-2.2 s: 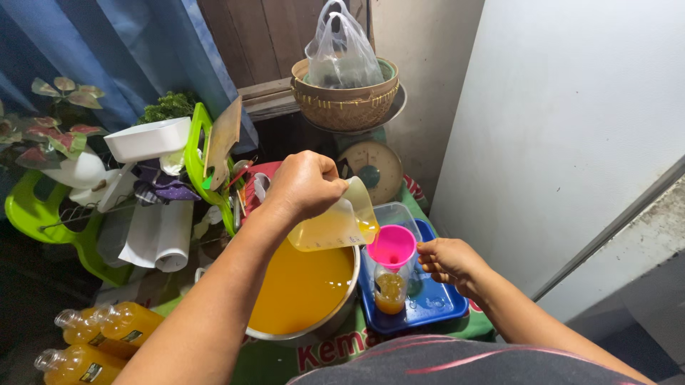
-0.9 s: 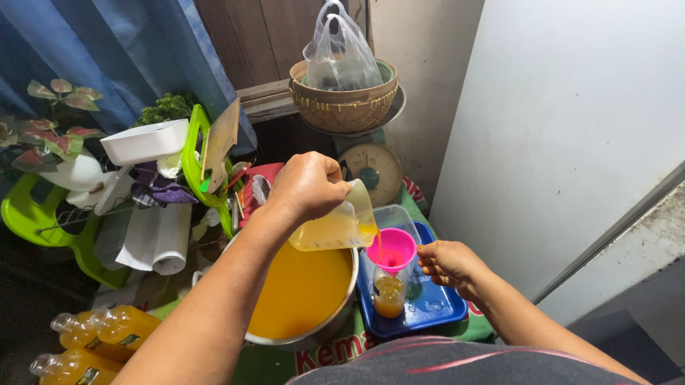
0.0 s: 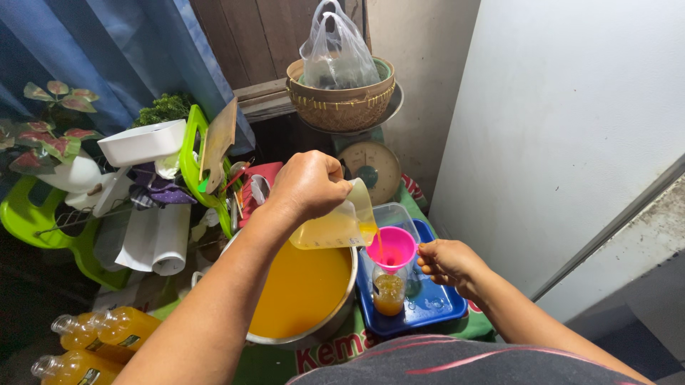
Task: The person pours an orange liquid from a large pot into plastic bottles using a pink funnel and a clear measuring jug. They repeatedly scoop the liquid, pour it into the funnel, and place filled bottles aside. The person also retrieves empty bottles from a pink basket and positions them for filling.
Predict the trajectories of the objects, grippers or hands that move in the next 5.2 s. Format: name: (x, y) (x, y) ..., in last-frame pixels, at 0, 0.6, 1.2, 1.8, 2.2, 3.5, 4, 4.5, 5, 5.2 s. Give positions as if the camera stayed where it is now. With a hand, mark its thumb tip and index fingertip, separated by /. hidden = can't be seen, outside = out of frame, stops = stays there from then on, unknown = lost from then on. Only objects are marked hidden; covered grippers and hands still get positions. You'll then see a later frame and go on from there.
clear measuring jug: (335, 219) (336, 220) (336, 220) (336, 221) (336, 221) (338, 225) (340, 226) (343, 230) stops
left hand: (344, 186)/(334, 188) (345, 186)/(335, 188) (345, 187)/(338, 187) (347, 189)/(340, 190) (349, 189)/(342, 191) (354, 192)/(343, 194) (355, 195)/(345, 198) (358, 198)/(351, 201) (358, 200)/(354, 203) (361, 200)/(357, 202)

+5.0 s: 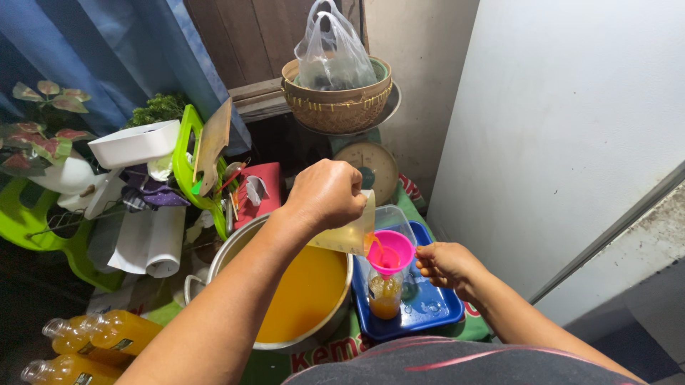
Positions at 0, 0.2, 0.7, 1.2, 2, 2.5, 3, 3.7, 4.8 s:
clear measuring jug: (341, 228) (344, 229) (353, 232) (356, 231) (299, 235) (268, 266) (266, 275) (298, 285) (310, 219)
left hand: (357, 197)/(354, 200) (361, 197)/(357, 199) (365, 200)/(364, 202) (380, 212)/(373, 216) (282, 214)/(277, 223) (269, 257)/(264, 258) (288, 281)/(287, 283) (292, 265)/(288, 274) (306, 184)/(300, 189)

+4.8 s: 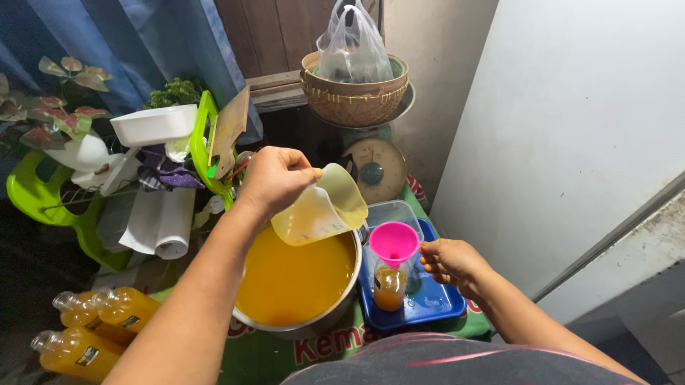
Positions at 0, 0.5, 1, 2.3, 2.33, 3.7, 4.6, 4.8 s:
clear measuring jug: (321, 207) (331, 210) (340, 206) (352, 206) stops
left hand: (318, 173)/(312, 178) (337, 178)/(327, 178) (351, 175)/(339, 177) (367, 173)/(354, 175) stops

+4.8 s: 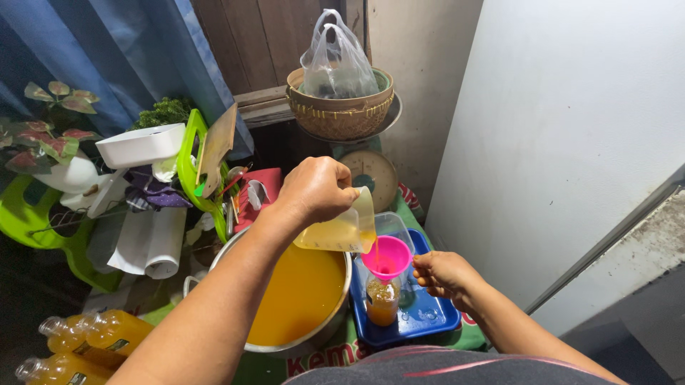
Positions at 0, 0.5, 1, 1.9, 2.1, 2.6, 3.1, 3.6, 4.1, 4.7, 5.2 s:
clear measuring jug: (337, 225) (340, 223) (340, 224) (343, 229) (344, 230) (344, 233) (345, 236) (346, 238) (349, 242) stops
left hand: (354, 192)/(344, 193) (357, 194)/(347, 194) (356, 194)/(346, 195) (359, 201)/(349, 202) (361, 202)/(350, 203) (361, 203)/(351, 205) (362, 206)/(351, 205) (363, 209)/(353, 209) (371, 213)/(358, 214) stops
right hand: (416, 259)/(414, 266) (416, 258)/(415, 265) (415, 258)/(414, 265) (419, 258)/(417, 265) (421, 254)/(419, 262) (414, 244)/(415, 250) (416, 239)/(419, 251) (408, 259)/(407, 258) (402, 252)/(401, 251) stops

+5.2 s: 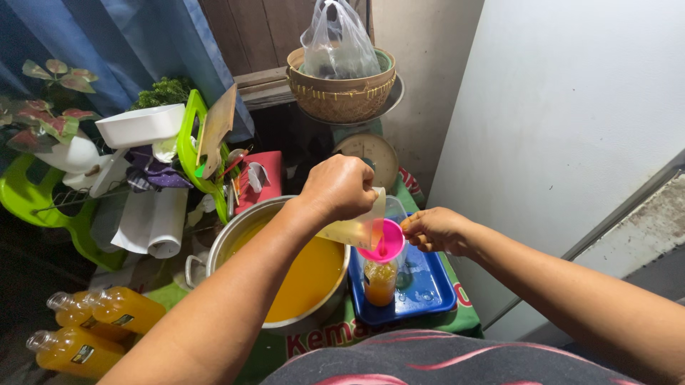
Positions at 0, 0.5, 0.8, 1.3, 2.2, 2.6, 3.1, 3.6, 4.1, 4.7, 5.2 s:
clear measuring jug: (353, 222) (356, 224) (358, 226) (357, 226) (346, 221) (347, 217) (350, 214) (349, 213) (352, 210) (355, 208) (351, 202)
plastic bottle of orange liquid: (379, 283) (379, 283) (379, 283) (379, 283) (379, 283) (379, 283) (379, 283) (379, 283) (379, 283) (375, 281) (375, 267)
clear square plastic container: (392, 213) (392, 213) (392, 213) (392, 213) (392, 213) (384, 208) (378, 193) (371, 185) (375, 179) stops
left hand: (374, 194)/(364, 195) (375, 197)/(369, 198) (374, 200)/(371, 200) (377, 209)/(373, 210) (334, 198)/(330, 206) (335, 196)/(331, 206) (337, 194)/(333, 202) (336, 193)/(332, 202) (338, 189)/(334, 199) (342, 186)/(339, 197) (339, 180)/(336, 188)
right hand: (404, 230)/(402, 230) (405, 229)/(403, 229) (404, 229)/(403, 229) (403, 228)/(403, 229) (403, 228)/(405, 237) (407, 228)/(408, 232) (406, 208)/(407, 214) (397, 191)/(403, 199) (409, 253)/(410, 266) (394, 268)/(368, 285) (391, 251)/(372, 273)

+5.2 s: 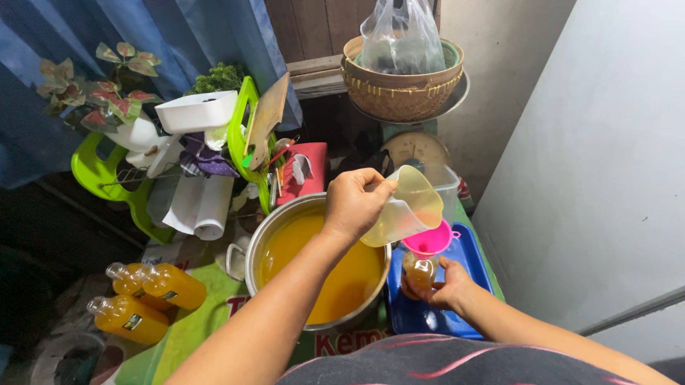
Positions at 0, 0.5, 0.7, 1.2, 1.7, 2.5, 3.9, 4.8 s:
clear measuring jug: (404, 206) (403, 205) (399, 202) (388, 198) (397, 200) (380, 194) (330, 263) (370, 203)
pink funnel: (427, 236) (433, 225) (431, 227) (426, 223) (433, 215) (431, 219) stops
left hand: (392, 182)/(387, 190) (396, 181)/(389, 187) (393, 179)/(386, 184) (386, 177)/(378, 181) (412, 186)/(403, 187) (379, 170)/(371, 173) (323, 238)/(319, 246) (358, 174)/(355, 180)
right hand: (436, 255)/(413, 275) (444, 252)/(427, 271) (461, 244)/(458, 256) (442, 217)/(445, 220) (453, 211)/(453, 215) (455, 215)/(455, 217) stops

